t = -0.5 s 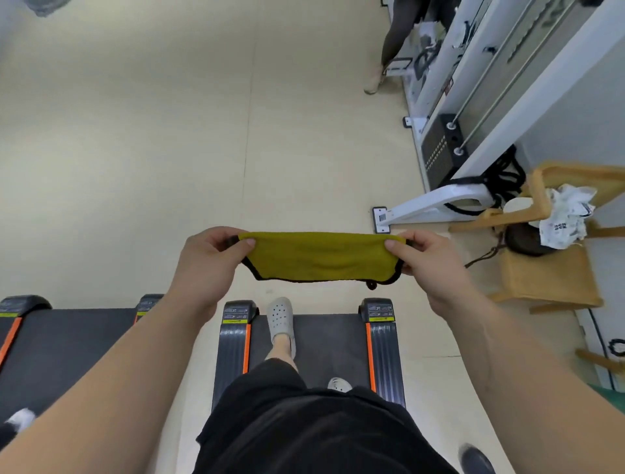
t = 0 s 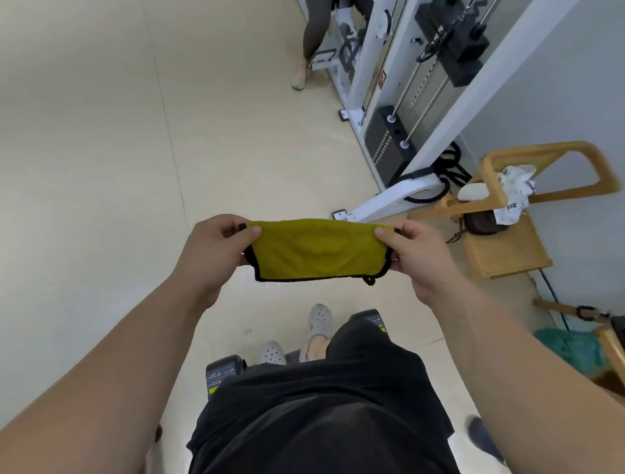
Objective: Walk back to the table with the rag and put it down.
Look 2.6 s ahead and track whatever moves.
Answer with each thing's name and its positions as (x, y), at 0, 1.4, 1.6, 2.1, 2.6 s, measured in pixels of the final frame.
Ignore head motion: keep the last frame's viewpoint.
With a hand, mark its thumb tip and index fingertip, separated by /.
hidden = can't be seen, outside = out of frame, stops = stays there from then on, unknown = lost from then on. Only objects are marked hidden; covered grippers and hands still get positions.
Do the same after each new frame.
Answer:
yellow rag with black trim: (318, 250) (456, 205) (483, 205) (583, 236) outside
left hand: (255, 229)/(256, 235) (478, 206)/(470, 208) (499, 204)/(494, 205) (609, 216)/(608, 221) outside
right hand: (379, 231)/(377, 235) (492, 208)/(472, 201) (515, 217)/(505, 212) (598, 258)/(585, 257) outside

